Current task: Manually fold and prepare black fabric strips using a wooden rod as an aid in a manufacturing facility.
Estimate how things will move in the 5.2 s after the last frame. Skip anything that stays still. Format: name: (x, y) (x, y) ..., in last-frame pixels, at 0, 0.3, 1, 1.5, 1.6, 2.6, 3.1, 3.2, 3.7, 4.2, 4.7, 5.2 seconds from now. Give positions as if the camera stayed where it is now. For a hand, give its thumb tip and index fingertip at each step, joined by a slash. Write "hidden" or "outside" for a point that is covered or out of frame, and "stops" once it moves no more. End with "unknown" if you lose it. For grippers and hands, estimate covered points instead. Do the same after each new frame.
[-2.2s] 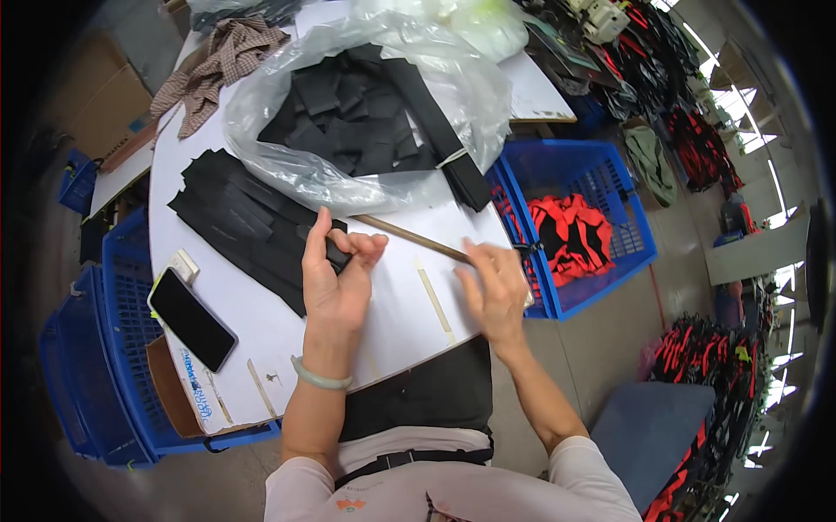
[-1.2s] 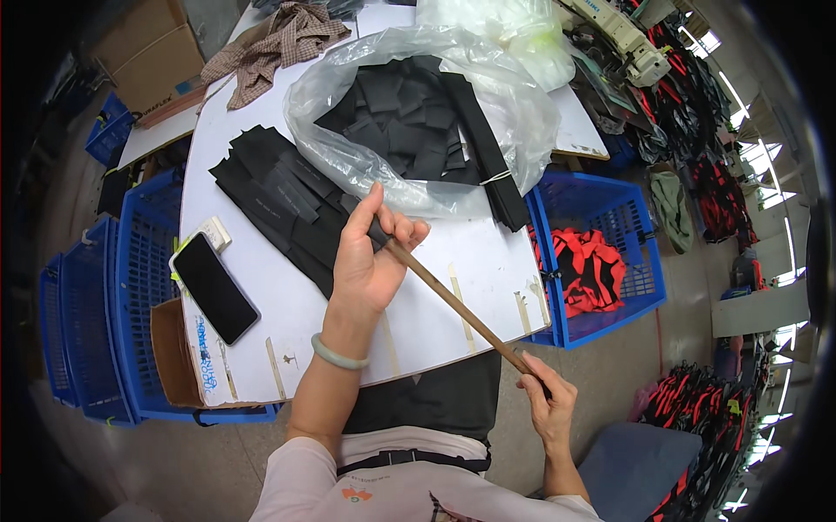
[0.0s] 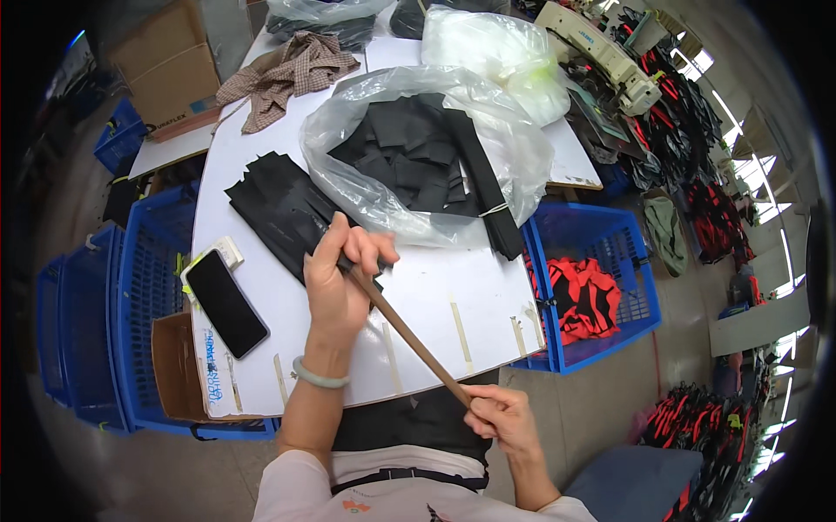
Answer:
wooden rod: (410, 338) (393, 311) (406, 319) (419, 304) (419, 303) (474, 274) stops
short black fabric sleeve: (344, 261) (352, 247) (358, 242) (394, 243) (392, 243) (457, 309) (448, 316) (460, 308) (448, 275) (461, 206) (476, 220) (448, 299)
long black fabric strip: hidden hidden hidden hidden hidden hidden hidden hidden (469, 154) (487, 154) (567, 187) (487, 325)
left hand: (369, 232)/(367, 276) (391, 254)/(383, 292) (366, 242)/(398, 296) (385, 248)/(401, 268) (382, 247)/(398, 267) (442, 309)/(461, 327) (470, 309)/(482, 327) (481, 299)/(493, 313) (465, 262)/(478, 270) (459, 175)/(467, 167) (481, 188)/(494, 182) (472, 297)/(473, 288)
right hand: (461, 398)/(447, 382) (442, 379)/(428, 361) (460, 387)/(446, 370) (458, 383)/(442, 369) (459, 381)/(443, 367) (467, 282)/(470, 287) (488, 191)/(492, 190) (491, 173)/(503, 170) (479, 176)/(489, 165) (495, 162)/(503, 148) (587, 232)/(592, 217) (490, 325)/(500, 317)

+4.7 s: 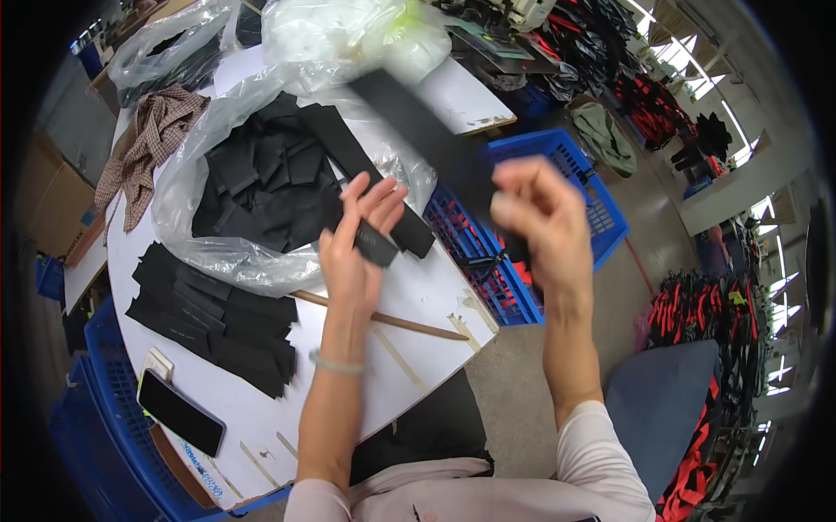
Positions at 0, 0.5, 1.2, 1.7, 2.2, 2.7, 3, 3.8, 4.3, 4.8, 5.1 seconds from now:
short black fabric sleeve: (362, 235) (366, 334) (355, 338) (349, 339) (344, 335) (341, 310) (330, 316) (349, 333) (417, 370) (408, 371) (421, 375)
long black fabric strip: (451, 157) (422, 343) (419, 353) (425, 373) (401, 371) (389, 367) (381, 361) (400, 378) (417, 373) (415, 367) (425, 376)
left hand: (349, 198)/(369, 178) (391, 323)/(390, 309) (352, 307)/(379, 306) (352, 311)/(359, 309) (351, 308)/(346, 307) (353, 293)/(356, 286) (351, 298)/(357, 292) (402, 323)/(390, 342) (450, 368)/(442, 359) (444, 363)/(430, 365) (448, 360)/(423, 368)
right hand: (496, 208)/(499, 182) (426, 342)/(433, 329) (421, 362)/(426, 353) (409, 370)/(411, 362) (395, 378)/(395, 355) (403, 388)/(384, 359) (390, 386)/(379, 350) (441, 408)/(445, 374) (397, 384)/(414, 382) (438, 398)/(433, 371) (445, 409)/(441, 390)

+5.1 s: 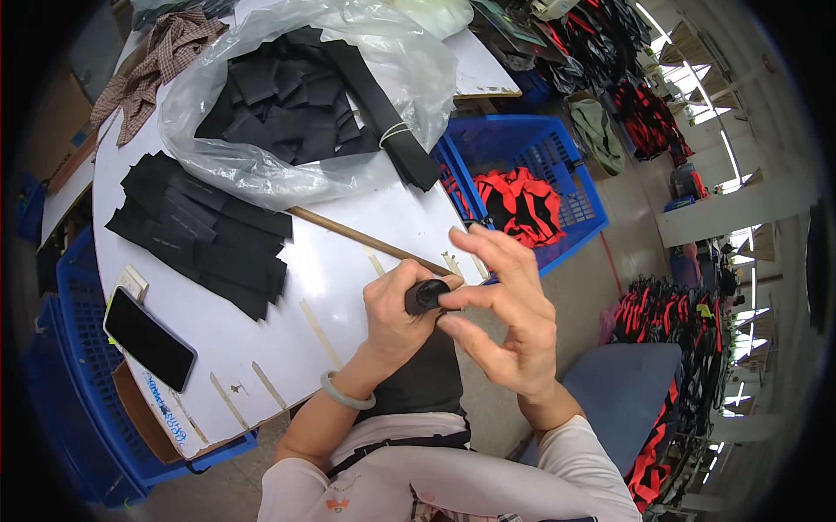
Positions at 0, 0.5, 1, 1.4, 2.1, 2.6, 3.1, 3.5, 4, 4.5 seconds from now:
short black fabric sleeve: (423, 298) (428, 309) (424, 301) (428, 288) (423, 305) (426, 327) (437, 349) (423, 316) (419, 292) (416, 269)
long black fabric strip: (432, 294) (436, 303) (441, 293) (457, 275) (452, 253) (486, 313) (487, 295) (463, 282) (458, 275) (451, 273)
left hand: (452, 285)/(427, 290) (460, 296)/(441, 294) (443, 289)/(431, 286) (430, 284)/(417, 285) (470, 317)/(458, 325) (454, 317)/(437, 306) (494, 351)/(482, 359) (475, 311)/(480, 339) (456, 304)/(465, 309) (459, 293)/(470, 303)
right hand: (453, 325)/(455, 300) (449, 314)/(460, 314) (457, 301)/(456, 289) (492, 266)/(481, 270) (465, 266)/(458, 260) (463, 332)/(469, 320) (501, 294)/(498, 302) (455, 300)/(452, 297) (469, 265)/(468, 269) (455, 247)/(458, 250)

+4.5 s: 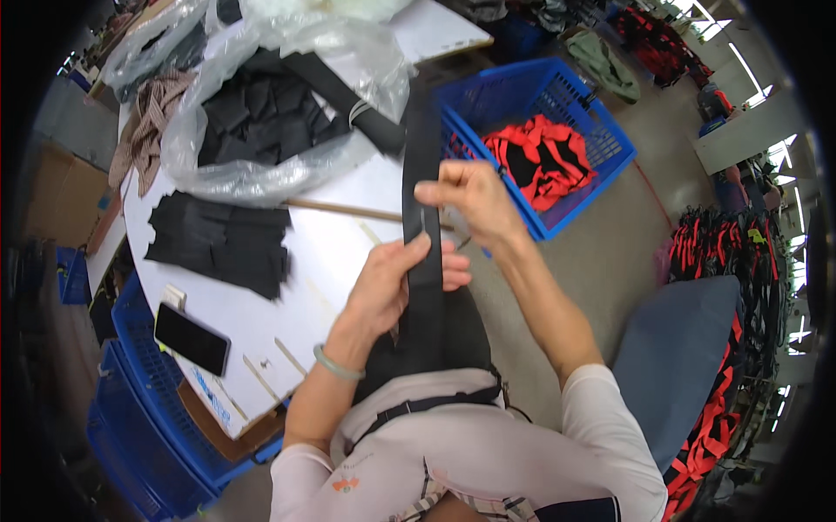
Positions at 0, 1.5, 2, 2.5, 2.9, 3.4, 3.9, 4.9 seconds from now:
short black fabric sleeve: (422, 232) (212, 249) (213, 231) stops
long black fabric strip: (422, 222) (223, 251) hidden hidden hidden hidden hidden hidden
short black fabric sleeve: hidden hidden hidden (297, 165) (396, 190) (485, 221) (514, 254) (454, 215)
left hand: (430, 238)/(451, 248) (217, 247)/(198, 243) (231, 242)/(215, 222) (297, 185)/(317, 179) (383, 197)/(394, 190) (469, 221)/(483, 221) (474, 223)/(465, 185) (466, 250)/(453, 223)
right hand: (420, 196)/(426, 199) (369, 187)/(364, 191) (316, 113)/(319, 104) (353, 146)/(349, 148) (439, 202)/(429, 190) (519, 238)/(521, 213) (529, 253)/(533, 251) (484, 239)/(483, 224)

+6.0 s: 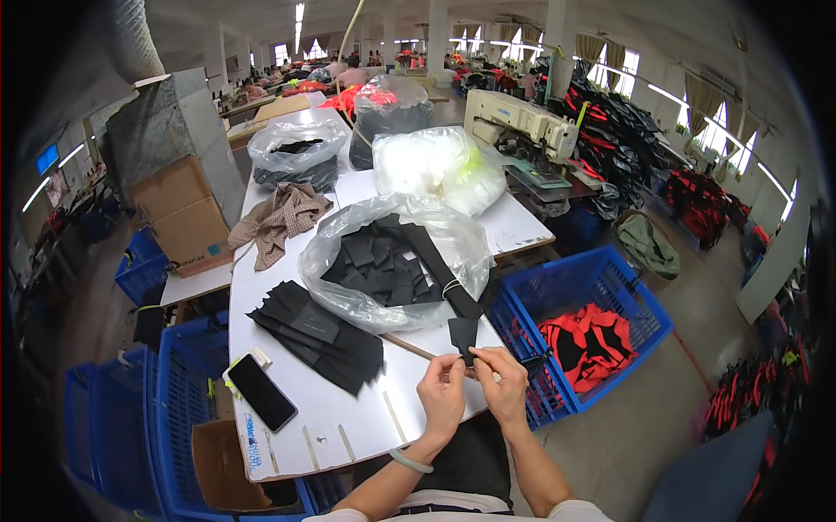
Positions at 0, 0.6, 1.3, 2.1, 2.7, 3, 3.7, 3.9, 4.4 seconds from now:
short black fabric sleeve: (464, 338) (493, 339) (487, 361) (476, 361) (469, 369) (467, 383) (470, 375) (471, 382) (453, 367)
left hand: (461, 363)/(461, 362) (426, 362)/(432, 363) (474, 367)/(473, 374) (477, 369)/(476, 381) (463, 366)/(458, 377) (461, 377)/(457, 389) (464, 378)/(464, 371) (464, 385)/(469, 377) (450, 376)/(443, 379)
right hand: (479, 363)/(474, 352) (515, 350)/(532, 334) (501, 375)/(501, 349) (492, 370)/(492, 350) (480, 379)/(476, 348) (491, 390)/(471, 350) (481, 385)/(474, 357) (481, 388)/(476, 363) (458, 373)/(466, 362)

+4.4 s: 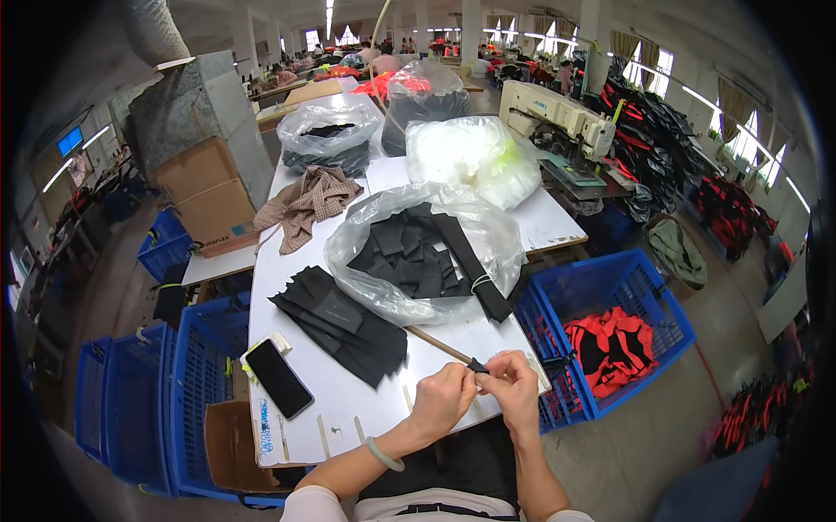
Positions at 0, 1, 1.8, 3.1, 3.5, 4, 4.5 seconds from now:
short black fabric sleeve: (477, 368) (467, 369) (471, 367) (465, 385) (449, 380) (446, 370) (452, 373)
left hand: (472, 377)/(465, 379) (459, 379)/(460, 364) (458, 372)/(465, 357) (452, 355)/(470, 345) (469, 368)/(470, 375) (461, 356)/(458, 373) (452, 350)/(462, 366)
right hand: (481, 374)/(491, 363) (476, 375)/(482, 375) (494, 368)/(500, 356) (468, 394)/(461, 412) (463, 394)/(451, 413) (453, 384)/(452, 391) (467, 382)/(463, 376)

